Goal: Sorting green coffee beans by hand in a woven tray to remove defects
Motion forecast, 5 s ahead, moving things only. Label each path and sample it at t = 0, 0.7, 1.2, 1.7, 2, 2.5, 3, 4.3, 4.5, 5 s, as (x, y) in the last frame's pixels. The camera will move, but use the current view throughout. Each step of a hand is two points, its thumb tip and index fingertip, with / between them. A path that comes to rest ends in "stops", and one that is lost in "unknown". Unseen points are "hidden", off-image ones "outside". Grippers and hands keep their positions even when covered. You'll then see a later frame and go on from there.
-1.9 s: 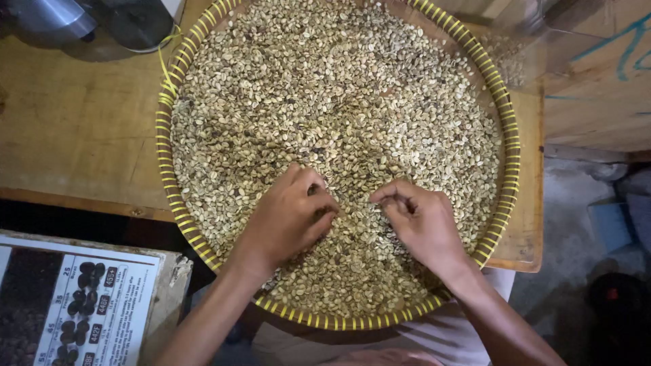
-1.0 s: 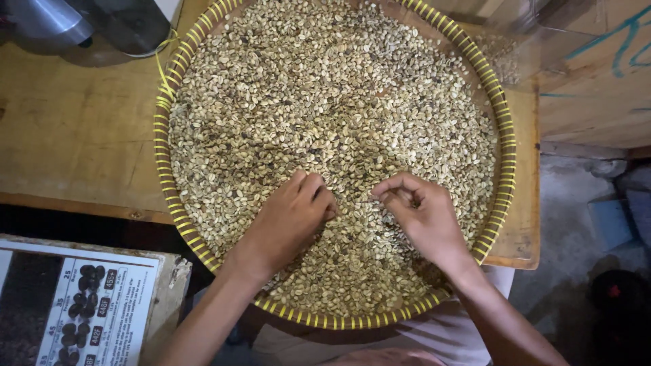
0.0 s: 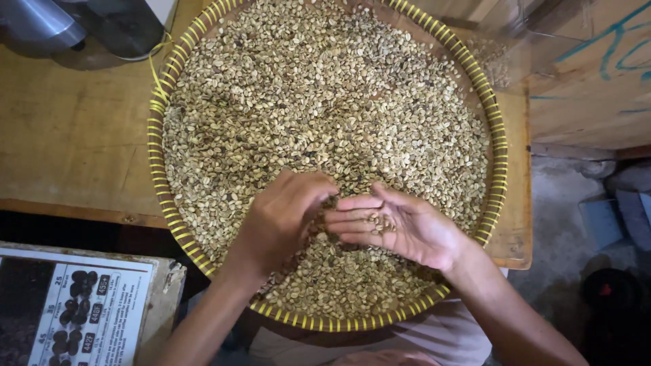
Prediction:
handful of defective coffee beans: (380, 223) hidden hidden hidden hidden hidden hidden hidden hidden (397, 184)
left hand: (331, 202)/(331, 193) (306, 190)/(309, 181) (309, 180)/(302, 167) (305, 194)/(296, 171) (290, 177)/(292, 172) (315, 193)/(310, 179) (313, 191)/(307, 180) (328, 221)/(329, 216) (331, 219)/(328, 215) (324, 194)/(322, 194)
right hand: (374, 184)/(334, 205) (401, 167)/(412, 178) (324, 240)/(339, 235) (417, 152)/(429, 155) (392, 141)/(399, 139) (367, 186)/(360, 179) (360, 196)/(351, 189) (388, 152)/(404, 176) (384, 156)/(400, 180) (384, 152)/(366, 174)

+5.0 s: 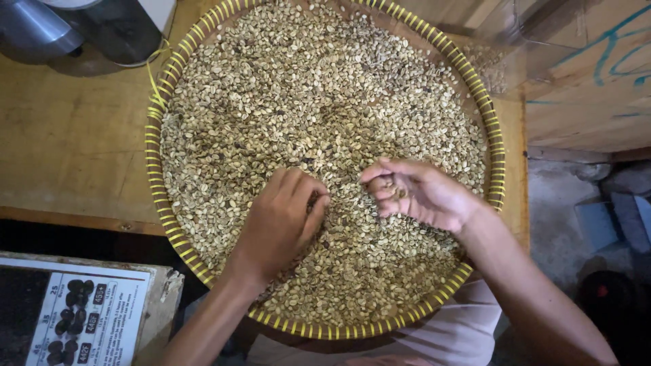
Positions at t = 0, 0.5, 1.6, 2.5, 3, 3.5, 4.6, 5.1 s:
handful of defective coffee beans: (396, 190) (365, 214) hidden hidden hidden hidden hidden hidden
left hand: (323, 200)/(322, 200) (326, 198)/(319, 194) (288, 179)/(288, 171) (338, 231)/(318, 187) (309, 193)/(309, 183) (330, 214)/(317, 192) (335, 229)/(331, 212) (331, 221)/(326, 213)
right hand: (383, 158)/(365, 180) (352, 178)/(321, 203) (313, 206)/(332, 194) (402, 193)/(416, 204) (330, 239)/(338, 237) (402, 180)/(407, 182) (361, 231)/(351, 222) (355, 243)/(350, 234)

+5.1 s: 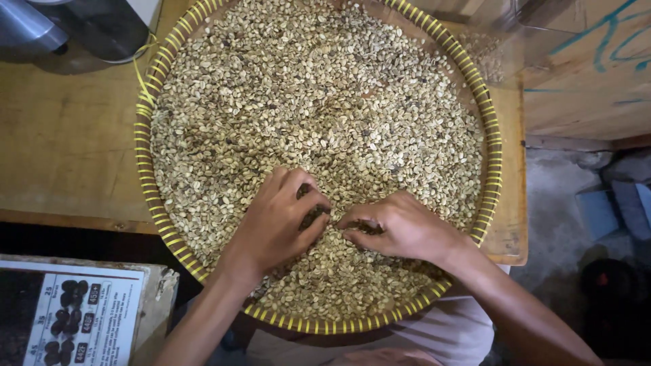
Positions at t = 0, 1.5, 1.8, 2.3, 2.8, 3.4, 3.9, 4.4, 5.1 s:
left hand: (325, 216)/(320, 209) (321, 204)/(321, 202) (318, 206)/(321, 202) (317, 205)/(319, 202) (330, 213)/(336, 209) (314, 202)/(318, 198) (312, 201)/(316, 195) (305, 195)/(311, 188) (300, 188)/(302, 179)
right hand: (349, 238)/(345, 228) (363, 196)/(354, 203) (341, 228)/(331, 222) (344, 229)/(340, 223) (389, 174)/(384, 193) (356, 218)/(352, 206) (352, 217)/(345, 208) (363, 210)/(356, 201) (403, 160)/(390, 161)

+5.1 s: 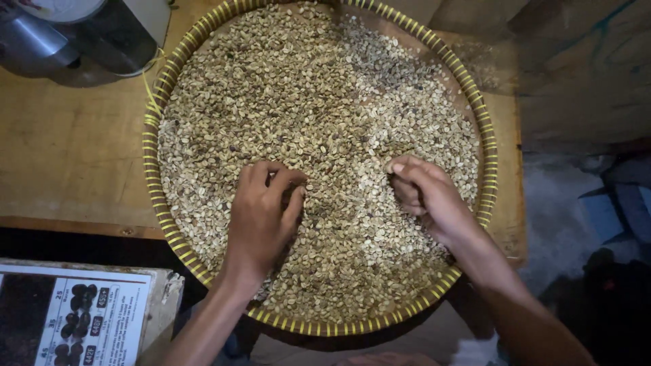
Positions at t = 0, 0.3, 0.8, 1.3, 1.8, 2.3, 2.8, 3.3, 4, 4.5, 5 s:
left hand: (299, 194)/(301, 185) (301, 191)/(303, 179) (306, 197)/(309, 181) (310, 201)/(309, 185) (311, 200)/(302, 143) (313, 195)/(302, 144) (311, 197)/(302, 143) (316, 196)/(313, 155) (313, 200)/(309, 159) stops
right hand: (399, 165)/(387, 167) (408, 162)/(401, 164) (441, 145)/(446, 158) (448, 137)/(459, 155) (458, 138)/(435, 124) (459, 135)/(418, 120) (457, 122)/(426, 114) (528, 80)/(543, 104) outside outside outside

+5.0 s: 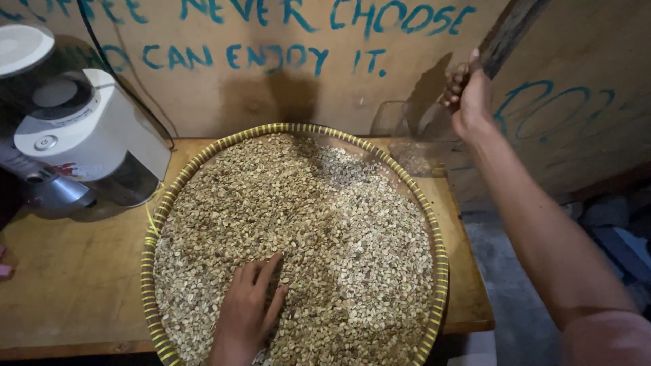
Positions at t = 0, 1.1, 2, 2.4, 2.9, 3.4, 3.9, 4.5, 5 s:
left hand: (285, 288)/(279, 253) (266, 284)/(275, 263) (265, 277)/(263, 256) (311, 321)/(281, 270) (286, 288)/(277, 264) (269, 278)/(263, 251) (260, 284)/(270, 256) (248, 271)/(233, 247) (230, 263)/(208, 247)
right hand: (476, 52)/(463, 81) (354, 227)/(345, 193) (310, 335)/(295, 307) (336, 276)/(318, 265) (360, 336)/(346, 243) (321, 305)/(313, 218) (300, 272)/(291, 266) (357, 228)/(348, 220) (364, 214)/(364, 186)

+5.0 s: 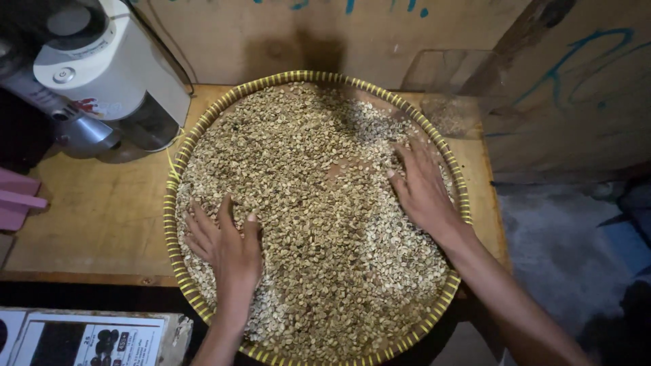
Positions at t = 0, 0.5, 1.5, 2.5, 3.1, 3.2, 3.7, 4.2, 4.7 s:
left hand: (249, 213)/(227, 195) (243, 214)/(221, 196) (297, 258)/(307, 215) (254, 216)/(252, 203) (236, 213)/(252, 204) (237, 212)/(252, 205) (300, 223)/(282, 202) (315, 225)/(317, 188) (302, 236)/(296, 194)
right hand: (390, 173)/(393, 143) (368, 182)/(382, 151) (338, 188)/(324, 129) (285, 322)/(268, 237) (330, 205)/(308, 190) (333, 204)/(314, 190) (352, 221)/(340, 195) (352, 233)/(340, 193) (355, 346)/(335, 238)

